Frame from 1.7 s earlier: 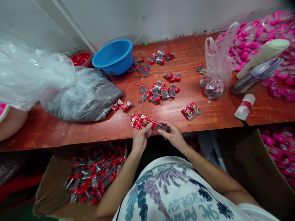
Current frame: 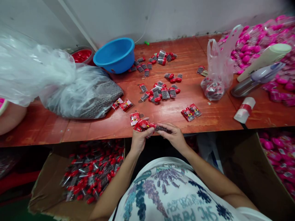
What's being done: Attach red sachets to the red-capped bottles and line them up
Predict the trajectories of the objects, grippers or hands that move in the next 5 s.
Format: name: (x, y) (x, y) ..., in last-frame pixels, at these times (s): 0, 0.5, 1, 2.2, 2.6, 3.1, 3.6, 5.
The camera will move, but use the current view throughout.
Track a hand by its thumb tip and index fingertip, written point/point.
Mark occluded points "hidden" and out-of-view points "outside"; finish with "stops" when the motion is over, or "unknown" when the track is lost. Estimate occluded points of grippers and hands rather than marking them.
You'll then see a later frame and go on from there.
bunch of red sachets: (142, 126) (145, 123) (145, 124) (145, 126) (147, 124) (150, 127) (152, 127) (141, 122)
small red-capped bottle: (157, 127) (160, 125) (161, 125) (160, 127) (160, 125) (158, 126) (181, 114) (180, 117)
left hand: (154, 129)/(148, 119) (150, 125)/(148, 120) (153, 125)/(149, 121) (155, 128)/(152, 124) (157, 127)/(154, 123) (161, 130)/(157, 121) (158, 126)/(155, 118) (142, 115)/(140, 115)
right hand: (159, 133)/(157, 125) (161, 129)/(160, 122) (162, 129)/(160, 122) (159, 131)/(160, 125) (161, 130)/(160, 123) (162, 132)/(159, 123) (181, 119)/(183, 113) (156, 118)/(155, 110)

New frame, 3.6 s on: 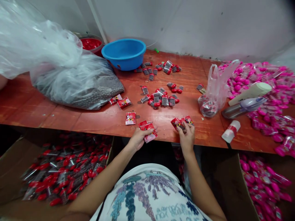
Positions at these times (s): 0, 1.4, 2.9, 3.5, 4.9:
bunch of red sachets: (148, 130) (138, 123) (138, 123) (139, 122) (147, 128)
left hand: (155, 130)/(152, 123) (140, 117)/(138, 116) (145, 119)/(141, 118) (150, 124)/(145, 121) (156, 131)/(154, 127)
right hand: (177, 128)/(179, 123) (154, 122)/(154, 114) (152, 127)/(155, 121) (153, 130)/(154, 125) (156, 134)/(157, 125)

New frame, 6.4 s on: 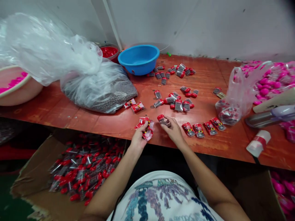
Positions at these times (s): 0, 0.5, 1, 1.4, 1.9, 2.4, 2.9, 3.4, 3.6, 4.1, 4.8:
bunch of red sachets: (146, 130) (152, 131) (151, 127) (152, 126) (154, 127) (156, 130) (163, 136) (158, 130) (154, 129) stops
small red-capped bottle: (164, 121) (167, 130) (166, 133) (168, 133) (169, 134) (169, 134) (181, 131) (186, 129) stops
small red-capped bottle: hidden hidden (180, 105) (180, 105) (180, 105) (180, 105) (180, 105) (180, 105) (180, 105) (170, 114) (168, 129)
left hand: (148, 123)/(148, 121) (154, 123)/(153, 122) (160, 127)/(155, 124) (164, 130)/(159, 125) (167, 133)/(162, 129) (166, 133)/(161, 127) (168, 136)/(165, 127) (165, 129)/(161, 125) (160, 125)/(155, 123) (152, 122)/(151, 121) (156, 123)/(153, 122)
right hand: (163, 125)/(163, 116) (165, 136)/(165, 124) (167, 139)/(165, 127) (168, 138)/(167, 127) (169, 139)/(168, 131) (169, 139)/(169, 130) (183, 136)/(184, 132) (168, 130)/(166, 123) (170, 118)/(168, 114) (169, 119)/(170, 109) (165, 134)/(167, 122)

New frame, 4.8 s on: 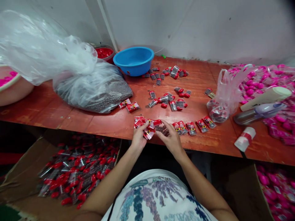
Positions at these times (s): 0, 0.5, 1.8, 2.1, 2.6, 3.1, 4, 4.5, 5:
bunch of red sachets: (147, 129) (146, 125) (152, 130) (155, 131) (157, 130) (150, 128) (144, 127) stops
small red-capped bottle: (161, 126) (160, 129) (160, 131) (164, 131) (176, 128) stops
small red-capped bottle: (173, 106) (173, 106) (173, 106) (173, 106) (173, 106) (172, 104) (163, 117) (159, 125) (158, 127)
left hand: (150, 122)/(147, 121) (153, 123)/(149, 121) (160, 132)/(154, 123) (163, 134)/(159, 125) (163, 129)/(158, 121) (154, 124)/(149, 121) (146, 119)/(145, 121) stops
right hand: (158, 132)/(160, 120) (159, 135)/(160, 123) (161, 138)/(162, 127) (166, 136)/(165, 128) (168, 132)/(167, 126) (173, 109)/(173, 107) (164, 121)/(162, 116) (161, 130)/(160, 122) (160, 132)/(158, 124)

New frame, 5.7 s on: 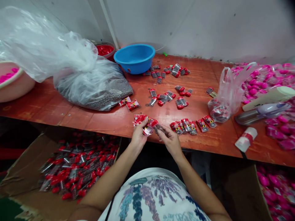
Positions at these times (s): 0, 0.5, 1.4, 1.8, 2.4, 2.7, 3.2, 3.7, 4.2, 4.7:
bunch of red sachets: (146, 125) (147, 122) (149, 121) (151, 125) (154, 129) (155, 125) (150, 122) (148, 125) (148, 125) (149, 121)
small red-capped bottle: (157, 127) (159, 126) (159, 126) (159, 126) (183, 122) (186, 121) stops
small red-capped bottle: (179, 104) (179, 104) (179, 104) (179, 104) (179, 104) (179, 104) (179, 102) (163, 122) (161, 126) (162, 127)
left hand: (149, 118)/(146, 119) (154, 122)/(150, 120) (157, 126)/(152, 118) (161, 129)/(157, 125) (161, 128)/(157, 120) (162, 124)/(158, 116) (154, 118)/(150, 115) (149, 117)/(148, 117) (153, 118)/(150, 118) (158, 121)/(151, 114)
right hand: (159, 131)/(158, 124) (161, 132)/(159, 124) (163, 131)/(163, 127) (163, 132)/(163, 123) (184, 125)/(186, 121) (167, 126)/(166, 121) (180, 103)/(181, 100) (166, 128)/(165, 117) (165, 133)/(164, 122) (166, 135)/(165, 124)

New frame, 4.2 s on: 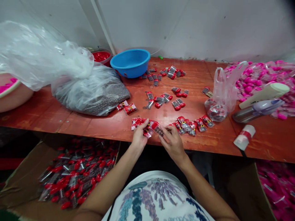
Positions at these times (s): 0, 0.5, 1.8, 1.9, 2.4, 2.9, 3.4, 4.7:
bunch of red sachets: (145, 128) (145, 124) (146, 123) (146, 124) (152, 129) (155, 132) (151, 127) (142, 129)
small red-capped bottle: (158, 128) (158, 129) (161, 129) (161, 130) (161, 130) (176, 124) (178, 124) (178, 124)
small red-capped bottle: (176, 106) (176, 106) (176, 106) (176, 106) (176, 106) (176, 106) (176, 106) (157, 120)
left hand: (150, 120)/(146, 121) (154, 124)/(147, 117) (157, 127)/(149, 116) (158, 127)/(150, 116) (163, 132)/(157, 123) (161, 132)/(158, 123) (158, 125)/(152, 120) (144, 120)/(143, 122)
right hand: (162, 136)/(160, 124) (163, 137)/(161, 127) (162, 136)/(163, 126) (162, 136)/(163, 127) (162, 137)/(163, 127) (176, 130)/(179, 123) (163, 125)/(159, 119) (158, 115)/(154, 116)

